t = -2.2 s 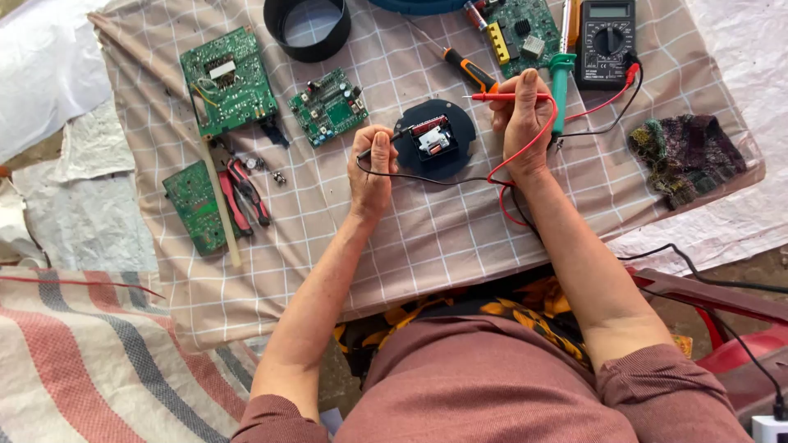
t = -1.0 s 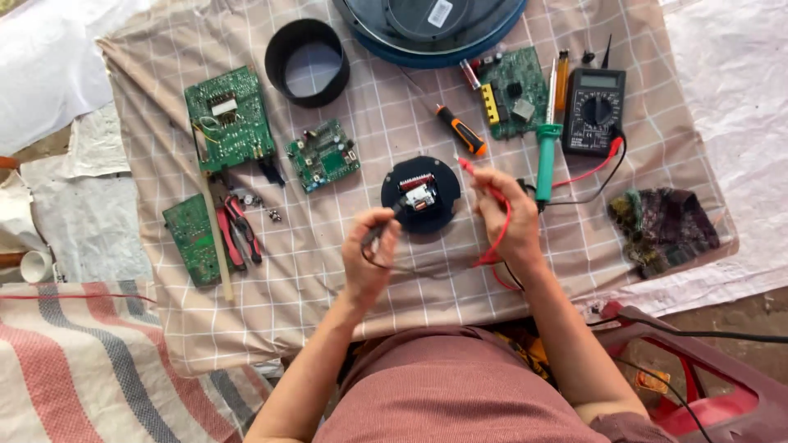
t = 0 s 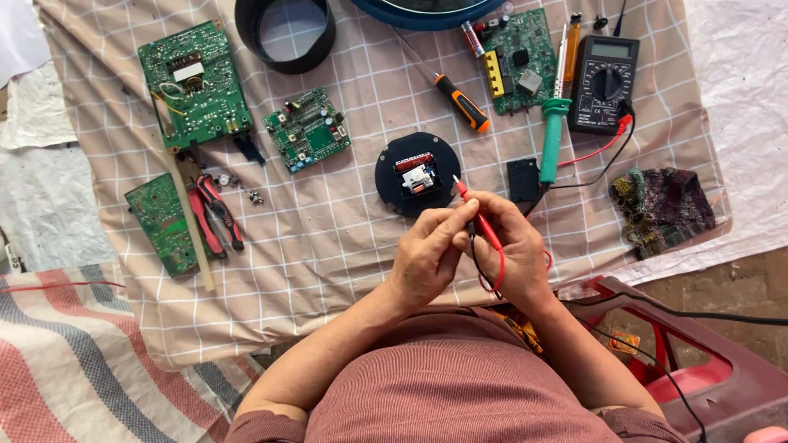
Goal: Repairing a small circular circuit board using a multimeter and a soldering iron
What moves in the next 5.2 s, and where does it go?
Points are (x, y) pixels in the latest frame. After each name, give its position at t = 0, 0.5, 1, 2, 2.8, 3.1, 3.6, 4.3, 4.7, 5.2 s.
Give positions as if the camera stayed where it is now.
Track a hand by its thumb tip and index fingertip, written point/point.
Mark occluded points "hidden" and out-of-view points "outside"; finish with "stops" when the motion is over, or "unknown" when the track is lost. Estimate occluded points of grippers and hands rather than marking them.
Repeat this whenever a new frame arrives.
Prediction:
red multimeter probe: (477, 215) (498, 191) (439, 173) (456, 163) (477, 184) stops
black multimeter probe: (470, 225) (480, 194) (479, 163) (511, 187) stops
green-handled soldering iron: (555, 112) (555, 112) (555, 112) (555, 112) (555, 112) (577, 109) (438, 210) (420, 224) (526, 190) (610, 148)
left hand: (466, 234)/(476, 205) (383, 215)/(385, 201) (391, 213)/(390, 202) (406, 220)/(406, 210) (407, 219)/(407, 210) (406, 220)/(406, 211) (401, 227)/(392, 207) (380, 213)/(398, 210) (441, 237)/(412, 187) (428, 218)/(393, 167)
right hand: (457, 237)/(476, 192) (483, 187)/(479, 178) (502, 173)/(479, 172) (448, 205)/(442, 177) (549, 165)/(593, 139) (594, 163)/(605, 148) (500, 241)/(499, 217) (468, 271)/(464, 260) (549, 225)/(547, 195) (610, 170)/(623, 160)

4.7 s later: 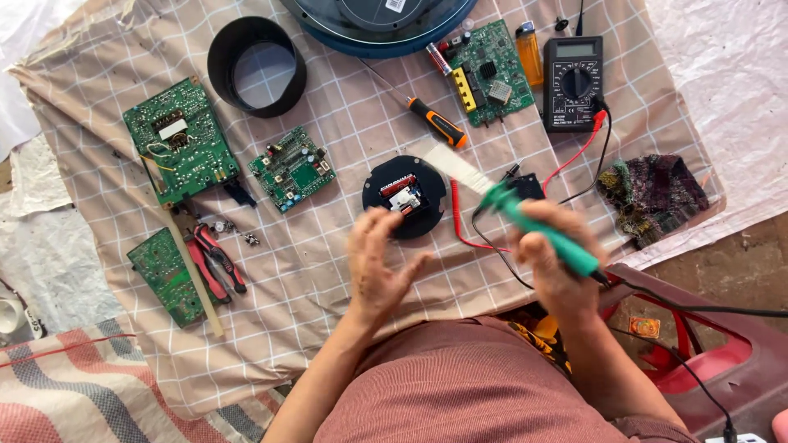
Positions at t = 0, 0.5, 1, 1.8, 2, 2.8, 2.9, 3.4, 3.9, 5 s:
green-handled soldering iron: (505, 203) (582, 149) (590, 143) (553, 153) (549, 154) (550, 171) (520, 205) (486, 227) (482, 225) (553, 167)
left hand: (433, 256)/(397, 212) (420, 238)/(378, 193) (415, 233)/(371, 194) (408, 230)/(372, 198) (406, 229)/(371, 198) stops
right hand: (532, 237)/(527, 205) (586, 171)/(597, 160) (593, 164)/(604, 154) (557, 168)/(569, 158) (548, 166)/(566, 159) (550, 199)/(567, 184) (548, 227)/(552, 208) (508, 242)/(510, 227) (500, 232)/(503, 227) (567, 176)/(571, 168)

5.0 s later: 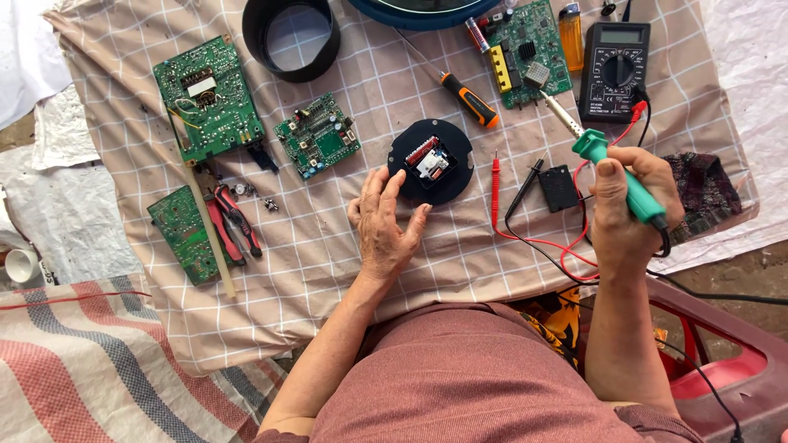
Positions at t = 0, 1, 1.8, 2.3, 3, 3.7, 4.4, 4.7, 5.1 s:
green-handled soldering iron: (595, 149) (579, 148) (577, 150) (537, 203) (518, 206) (517, 203) (578, 156) (573, 146) (567, 144)
right hand: (610, 159)/(614, 153) (589, 160)/(595, 154) (586, 162)/(592, 154) (564, 220)/(569, 207) (538, 217)/(540, 208) (533, 209)/(539, 205) (591, 168)/(597, 161) (580, 158)/(588, 151) (576, 155)/(582, 149)

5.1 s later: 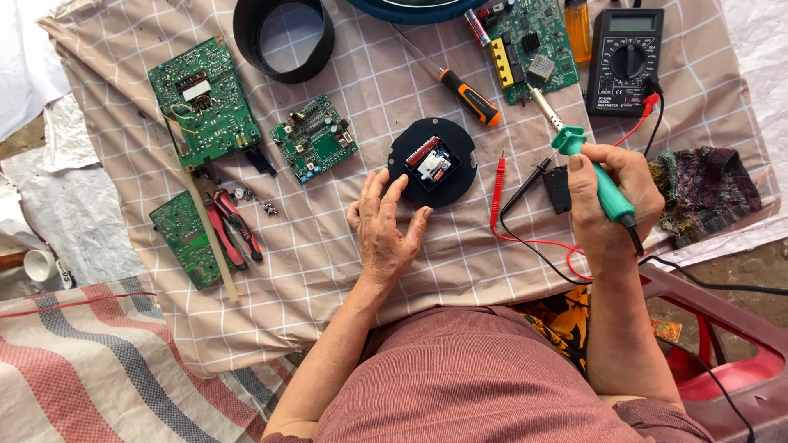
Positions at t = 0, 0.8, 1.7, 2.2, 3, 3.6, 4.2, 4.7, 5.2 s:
green-handled soldering iron: (571, 144) (572, 143) (567, 175) (522, 216) (512, 214) (563, 195) (579, 154) (572, 149) (569, 146)
left hand: (425, 208)/(404, 178) (425, 209)/(404, 179) (426, 212)/(406, 182) (426, 212)/(412, 195) (415, 204)/(407, 191) (417, 209)/(407, 192) (417, 209)/(407, 191) (418, 208)/(407, 190) (420, 206)/(413, 193)
right hand: (580, 157)/(588, 150) (585, 154)/(589, 150) (583, 193)/(587, 183) (540, 225)/(547, 222) (525, 224)/(532, 220) (589, 209)/(595, 198) (589, 166)/(597, 159) (583, 161)/(588, 154) (583, 155)/(587, 151)

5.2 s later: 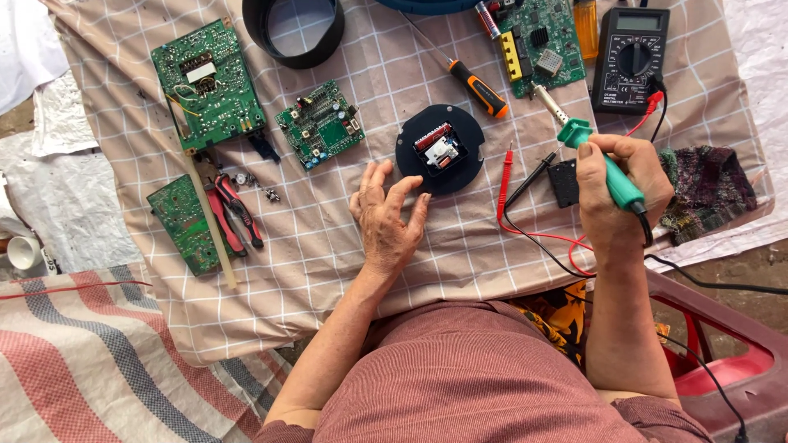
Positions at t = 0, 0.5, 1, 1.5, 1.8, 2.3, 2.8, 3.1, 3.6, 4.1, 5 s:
green-handled soldering iron: (577, 137) (577, 136) (578, 138) (539, 202) (525, 205) (521, 201) (521, 200) (523, 200) (593, 157) (575, 141) (563, 139)
right hand: (592, 145)/(595, 142) (591, 143)/(593, 141) (590, 147)/(594, 142) (559, 214)/(564, 206) (543, 216)/(549, 208) (536, 210)/(544, 208) (537, 210)/(545, 208) (538, 211)/(546, 207) (607, 170)/(614, 164) (586, 154)/(594, 147) (572, 149)/(577, 146)

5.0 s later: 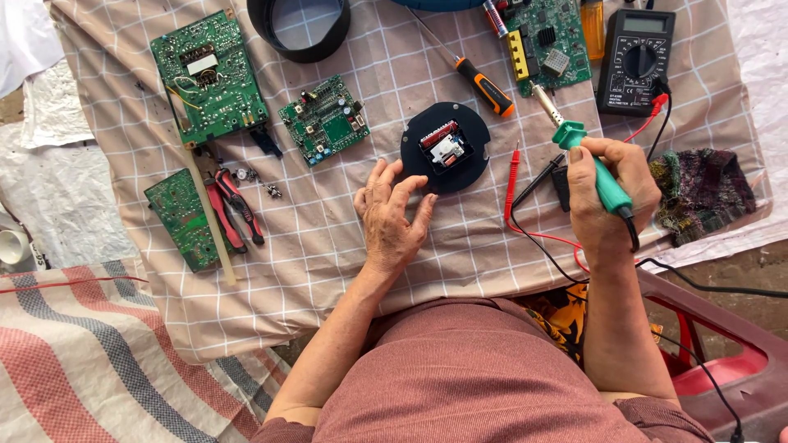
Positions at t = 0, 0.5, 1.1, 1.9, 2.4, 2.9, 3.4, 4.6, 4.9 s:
green-handled soldering iron: (571, 138) (565, 141) (535, 202) (525, 201) (553, 201) (601, 145) (602, 133) (591, 135) (581, 170)
right hand: (580, 149)/(586, 145) (570, 152)/(578, 149) (551, 213)/(559, 209) (537, 210)/(543, 207) (575, 215)/(582, 203) (615, 158)/(622, 151) (613, 144)/(621, 138) (601, 145)/(605, 141) (599, 182)/(604, 177)

